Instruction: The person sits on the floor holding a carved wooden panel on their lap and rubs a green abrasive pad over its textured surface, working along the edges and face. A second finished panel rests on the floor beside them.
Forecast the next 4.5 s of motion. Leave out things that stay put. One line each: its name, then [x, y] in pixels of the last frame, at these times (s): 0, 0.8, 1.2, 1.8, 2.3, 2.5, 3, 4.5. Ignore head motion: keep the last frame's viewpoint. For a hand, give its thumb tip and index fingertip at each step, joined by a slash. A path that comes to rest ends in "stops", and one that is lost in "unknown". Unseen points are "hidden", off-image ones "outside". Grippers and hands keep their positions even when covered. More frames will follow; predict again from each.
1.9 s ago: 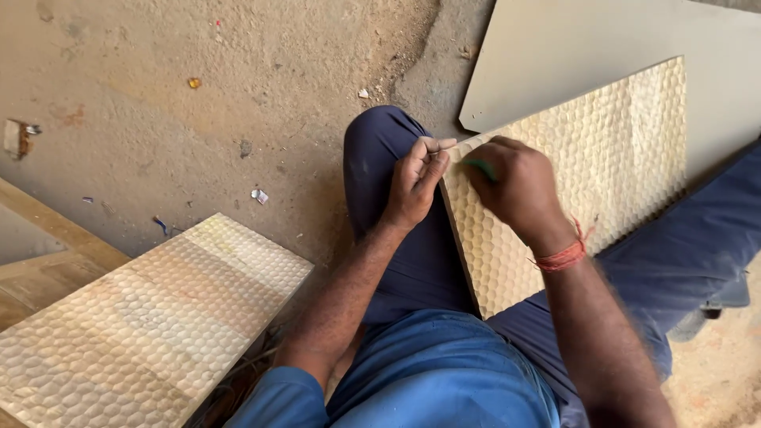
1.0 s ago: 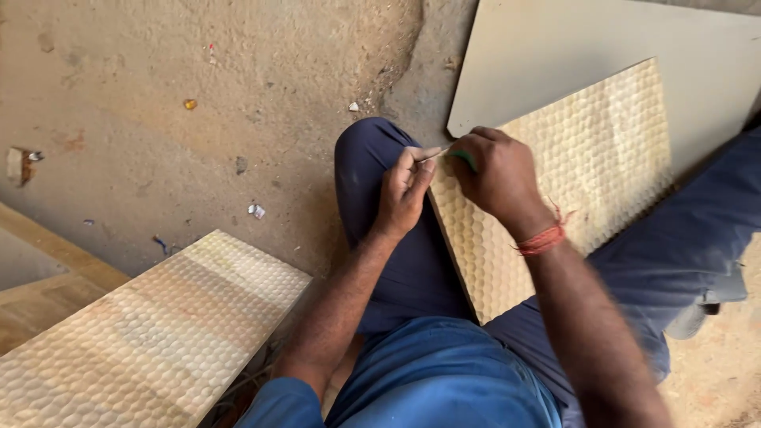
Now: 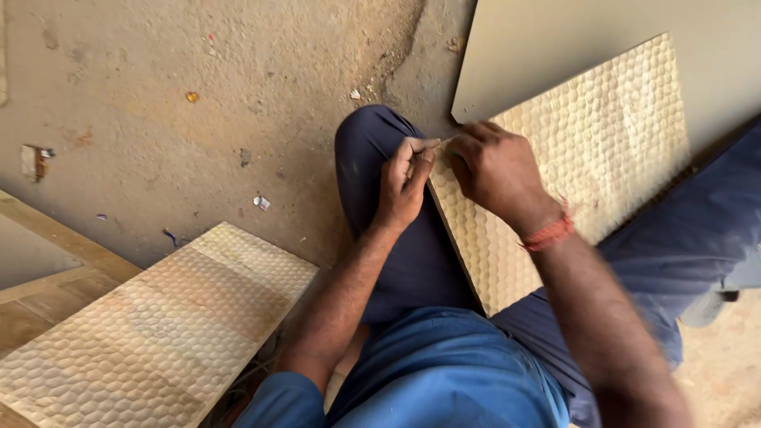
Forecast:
small honeycomb-carved wooden panel: [568, 169] [562, 185] [547, 194] [548, 188] [528, 198] [521, 205] [525, 215] [513, 195]
green abrasive pad: [487, 159] [540, 187] [594, 247] [603, 252] [628, 229] [622, 207] [568, 238] [573, 171]
left hand: [430, 152]/[436, 145] [433, 152]/[438, 145] [448, 159]/[446, 152] [453, 166]/[452, 145] [432, 164]/[434, 142] [425, 173]/[431, 151] [420, 188]/[413, 145] [406, 102]/[461, 125]
right hand: [453, 154]/[455, 148] [527, 155]/[533, 148] [596, 211]/[600, 205] [611, 217]/[610, 208] [639, 197]/[645, 186] [629, 183]/[633, 178] [571, 229]/[561, 212] [583, 154]/[572, 146]

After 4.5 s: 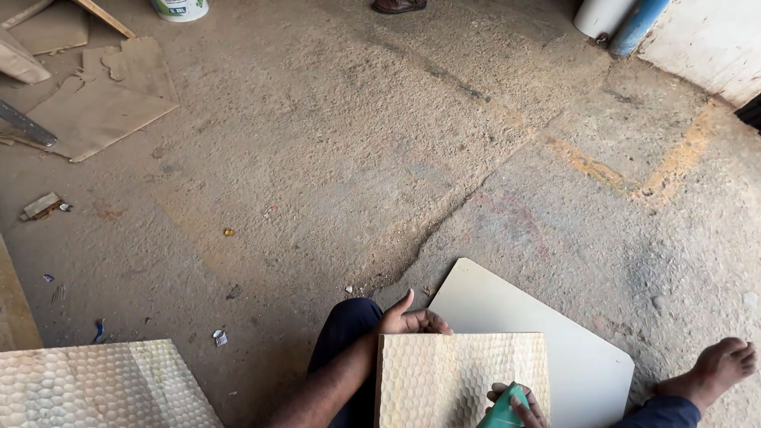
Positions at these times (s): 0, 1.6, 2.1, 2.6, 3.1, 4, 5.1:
small honeycomb-carved wooden panel: [464, 398] [475, 399] [474, 402] [477, 400] [477, 402] [486, 394] [495, 394]
green abrasive pad: [505, 409] hidden [480, 396] [472, 416] [468, 416] [465, 381] [491, 379]
left hand: [409, 292]/[440, 325] [405, 281]/[439, 308] [405, 284]/[440, 313] [406, 283]/[443, 312] [409, 283]/[444, 312] [410, 280]/[446, 308] [421, 283]/[459, 309]

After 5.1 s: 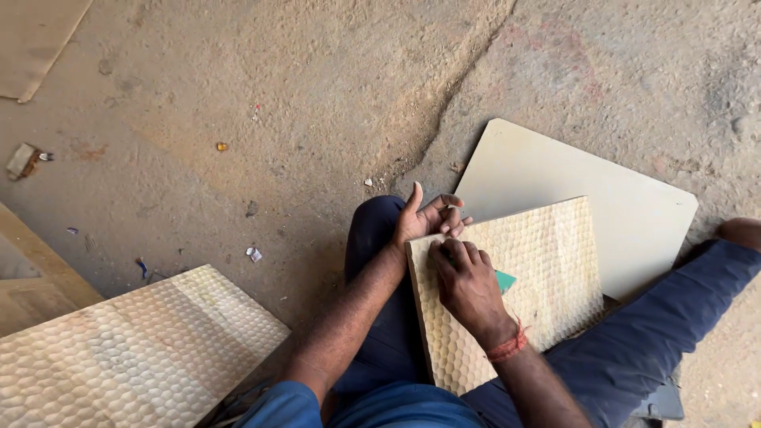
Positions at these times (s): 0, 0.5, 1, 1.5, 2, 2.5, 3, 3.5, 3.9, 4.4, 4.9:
small honeycomb-carved wooden panel: [509, 288] [506, 294] [504, 298] stops
left hand: [415, 182]/[462, 205] [412, 187]/[459, 209] [409, 191]/[456, 212] [409, 190]/[454, 213] [409, 197]/[453, 218] [409, 195]/[452, 216] [406, 193]/[451, 215] [407, 192]/[450, 215] [409, 191]/[453, 215] stops
right hand: [440, 273]/[435, 246] [437, 278]/[434, 257] [439, 276]/[431, 251] [434, 274]/[429, 262] [435, 280]/[425, 262] [434, 272]/[428, 262] [431, 275]/[425, 267] [431, 271]/[428, 265] [434, 273]/[429, 269] [439, 264]/[432, 256] [436, 258]/[431, 256]

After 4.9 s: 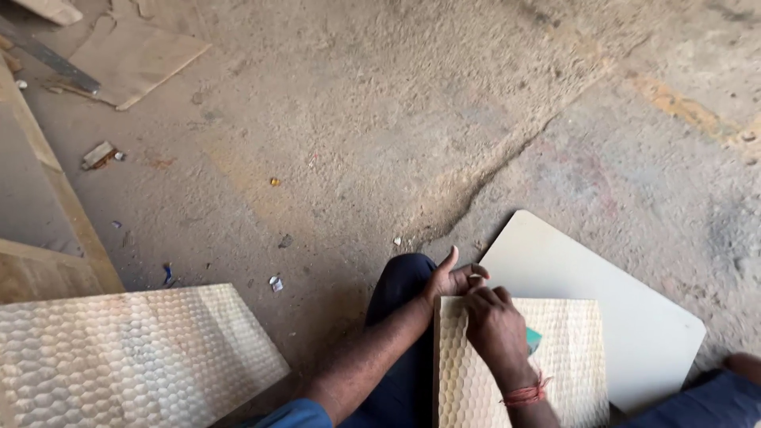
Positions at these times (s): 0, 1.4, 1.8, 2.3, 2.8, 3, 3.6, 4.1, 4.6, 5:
small honeycomb-carved wooden panel: [522, 373] [520, 372] [518, 371] [513, 348] [516, 342] [516, 340] [521, 343] stops
green abrasive pad: [533, 339] [531, 346] [528, 341] [525, 347] stops

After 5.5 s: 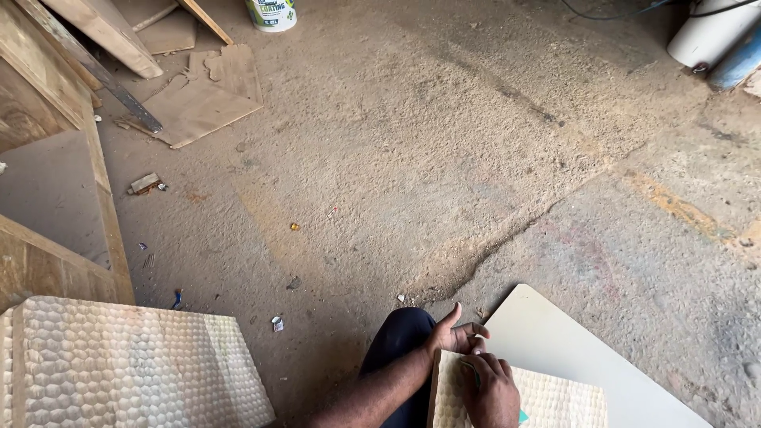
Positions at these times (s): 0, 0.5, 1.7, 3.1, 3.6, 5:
green abrasive pad: [523, 416] [523, 417] [534, 404] [532, 406] stops

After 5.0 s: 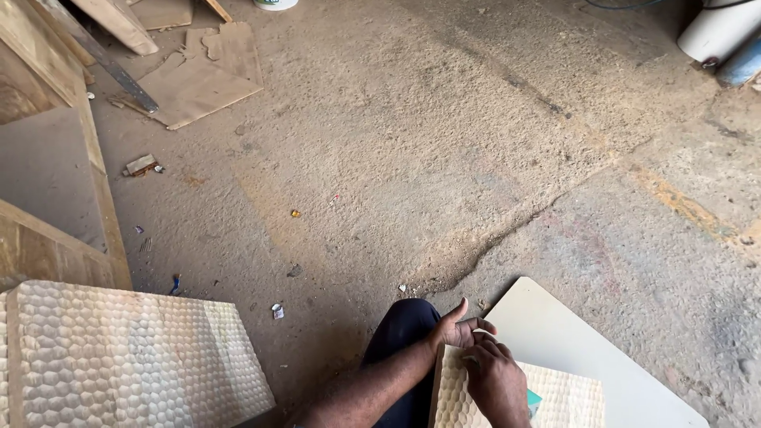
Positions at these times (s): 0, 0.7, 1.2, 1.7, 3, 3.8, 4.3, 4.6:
small honeycomb-carved wooden panel: [521, 403] outside outside [529, 427] stops
green abrasive pad: [533, 399] [548, 409] [520, 367] [537, 402] stops
right hand: [467, 363]/[464, 355] [481, 369]/[478, 366] [503, 357]/[502, 352] [474, 362]/[472, 359] stops

